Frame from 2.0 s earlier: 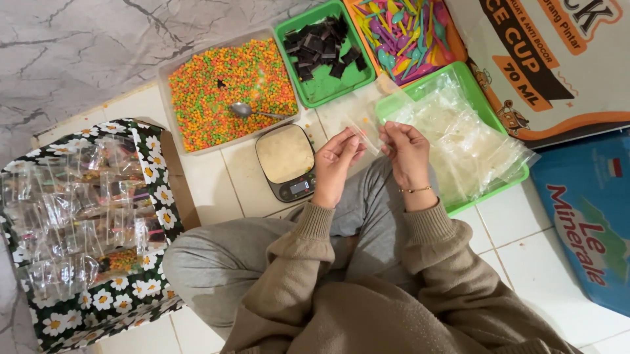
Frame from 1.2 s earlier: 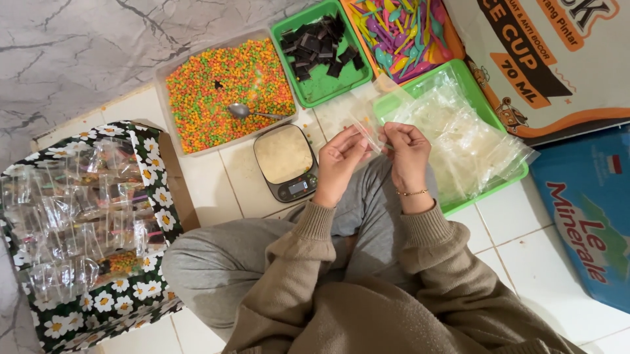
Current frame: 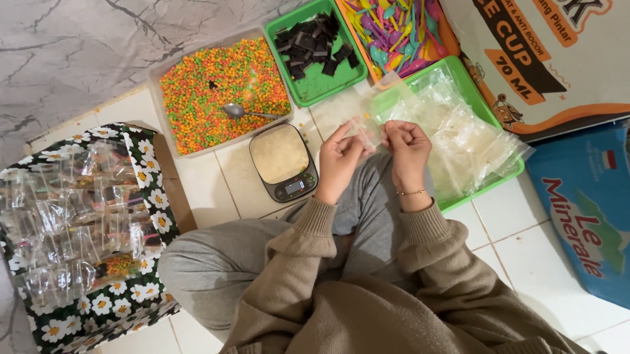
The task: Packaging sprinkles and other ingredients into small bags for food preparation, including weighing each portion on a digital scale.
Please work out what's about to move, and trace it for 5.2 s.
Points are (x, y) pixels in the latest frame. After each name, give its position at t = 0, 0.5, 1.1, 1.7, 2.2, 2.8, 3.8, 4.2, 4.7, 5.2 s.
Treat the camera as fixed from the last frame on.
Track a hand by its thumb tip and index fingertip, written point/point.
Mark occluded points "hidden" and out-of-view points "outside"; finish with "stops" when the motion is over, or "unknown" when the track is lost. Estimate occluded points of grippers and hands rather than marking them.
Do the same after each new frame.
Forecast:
clear zip bag: (378, 110) (345, 124) (358, 135) (358, 111) (349, 98) (359, 103) (369, 113) (355, 129) (241, 125) (145, 105)
small teal plastic spoon: hidden hidden hidden hidden hidden (378, 95) hidden hidden hidden (152, 116)
metal spoon: (245, 112) (245, 112) (245, 112) (245, 112) (245, 112) (245, 112) (245, 112) (245, 112) (255, 114) (264, 115)
left hand: (361, 141)/(355, 119) (357, 144)/(362, 128) (374, 160)/(367, 107) (375, 122)/(362, 84) (365, 108)/(351, 75) (374, 114)/(356, 78) (378, 124)/(371, 89) (376, 146)/(358, 96) (267, 136)/(234, 98) (169, 105)/(130, 97)
right hand: (390, 124)/(395, 124) (367, 136)/(368, 128) (374, 136)/(368, 127) (397, 78)/(397, 73) (384, 73)/(385, 76) (387, 96)/(388, 94) (368, 115)/(373, 114) (362, 125)/(353, 131) (252, 121)/(244, 117) (284, 118)/(287, 113)

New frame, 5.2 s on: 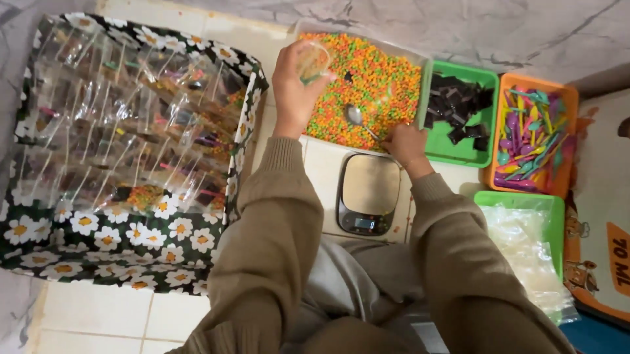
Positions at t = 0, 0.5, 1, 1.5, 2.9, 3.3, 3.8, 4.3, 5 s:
metal spoon: (364, 125) (370, 110) (413, 95) (368, 118) (377, 47) (367, 98) (362, 95) (359, 50) (372, 99)
right hand: (385, 145)/(390, 142) (398, 117)/(396, 113) (438, 85)/(433, 92) (389, 108)/(384, 112) (407, 49)/(403, 46) (389, 94)/(384, 97) (368, 91)/(364, 94) (363, 57)/(362, 61) (397, 88)/(394, 92)

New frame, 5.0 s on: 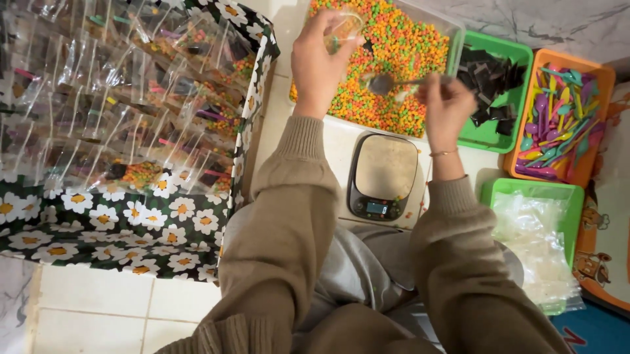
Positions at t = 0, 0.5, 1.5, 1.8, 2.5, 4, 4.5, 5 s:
clear zip bag: (344, 31) (338, 29) (359, 45) (363, 46) (352, 30) (347, 37) (344, 38) (337, 31)
metal spoon: (399, 84) (366, 101) (411, 43) hidden (441, 50) (403, 21) (372, 14) (385, 86)
left hand: (360, 42)/(341, 21) (364, 48)/outside (368, 65)/(359, 22) (380, 70)/(365, 15) (375, 45)/(345, 8) (364, 64)/(338, 18) (365, 57)/(336, 13) (364, 36)/outside
right hand: (432, 75)/(427, 79) (392, 94)/(389, 103) (451, 20)/(441, 31) (413, 41)/(413, 43) (500, 57)/(486, 59) (464, 10)/(450, 27) (455, 40)/(447, 35) (418, 84)/(411, 86)

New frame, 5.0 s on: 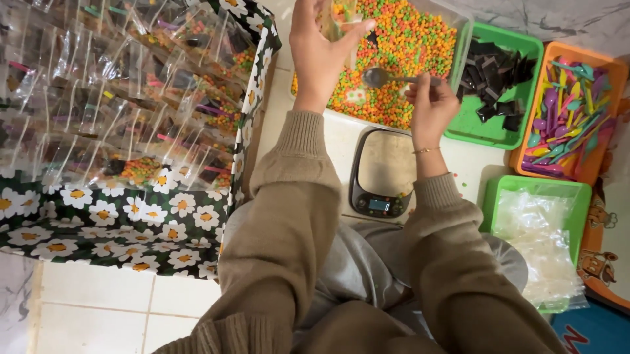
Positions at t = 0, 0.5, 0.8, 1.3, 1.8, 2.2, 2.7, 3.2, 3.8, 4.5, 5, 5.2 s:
clear zip bag: (343, 20) (356, 22) (396, 41) (407, 37) (407, 44) (400, 37) (369, 27) (349, 25) (350, 25) (361, 29) (371, 17) (372, 24)
metal spoon: (392, 79) (390, 105) (390, 105) (390, 105) (390, 105) (390, 105) (379, 89) (378, 84) (403, 72) (422, 16) (397, 109) (389, 105)
left hand: (370, 25)/outside (383, 28)/outside (396, 27)/(385, 3) (387, 24)/(392, 14) (387, 28)/(393, 19) (419, 75)/outside (372, 50)/outside (349, 40)/outside (358, 48)/(344, 2) (364, 55)/(354, 9) (385, 35)/(362, 4) (391, 47)/outside
right hand: (425, 76)/(417, 77) (410, 82)/(417, 68) (414, 51)/(418, 44) (429, 48)/(434, 41) (428, 50)/(444, 30) (417, 55)/(423, 46) (416, 94)/(414, 83) (414, 82)/(413, 86) (457, 70)/(448, 78) (490, 13)/(475, 18) (444, 111)/(434, 120) (434, 105)/(446, 90)

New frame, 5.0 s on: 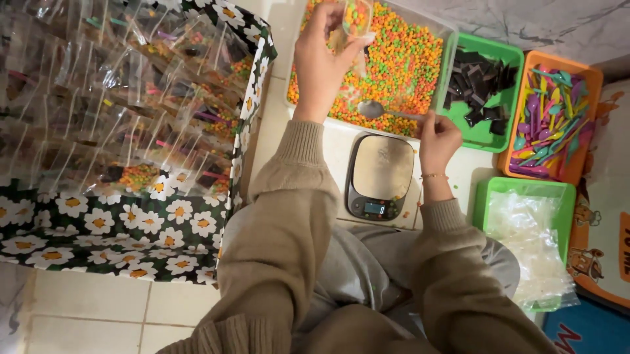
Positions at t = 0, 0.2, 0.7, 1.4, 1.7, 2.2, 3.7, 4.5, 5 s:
clear zip bag: (355, 25) (357, 30) (379, 47) (417, 125) (420, 142) (384, 181) (371, 174) (401, 177) (430, 159)
small teal plastic spoon: hidden hidden hidden (422, 136) (429, 147) (394, 182) (385, 177) hidden hidden
left hand: (370, 40)/(346, 12) (376, 52)/(350, 8) (386, 69)/(371, 15) (379, 113)/(386, 107) (389, 158)/(387, 119) (304, 154)/(286, 131) (307, 144)/(295, 129) (411, 215)/(411, 151) (440, 162)/(442, 151)
right hand: (431, 112)/(423, 121) (421, 107)/(432, 92) (388, 73)/(396, 50) (455, 152)/(456, 153) (460, 162)/(461, 161) (411, 186)/(416, 182) (434, 195)/(439, 189) (426, 194)/(429, 194) (522, 141)/(516, 135)

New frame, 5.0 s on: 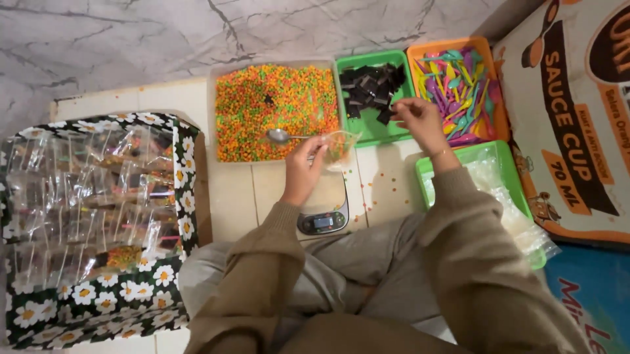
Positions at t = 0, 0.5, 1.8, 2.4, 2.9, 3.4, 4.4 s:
clear zip bag: (337, 149) (326, 141) (346, 147) (348, 148) (357, 148) (372, 157) (381, 247)
dark chocolate piece: (398, 111) (392, 105) (357, 134) (362, 143) (367, 149) (384, 156) (402, 249)
left hand: (330, 147)/(327, 138) (314, 141)/(312, 138) (337, 147)/(336, 142) (343, 146)/(342, 141) (348, 144)/(349, 138) (357, 158)/(358, 151) (376, 235)/(376, 228)
right hand: (398, 105)/(395, 103) (400, 106)/(394, 100) (365, 125)/(363, 124) (355, 139)/(355, 134) (364, 147)/(361, 142) (393, 154)/(398, 144) (404, 278)/(396, 265)

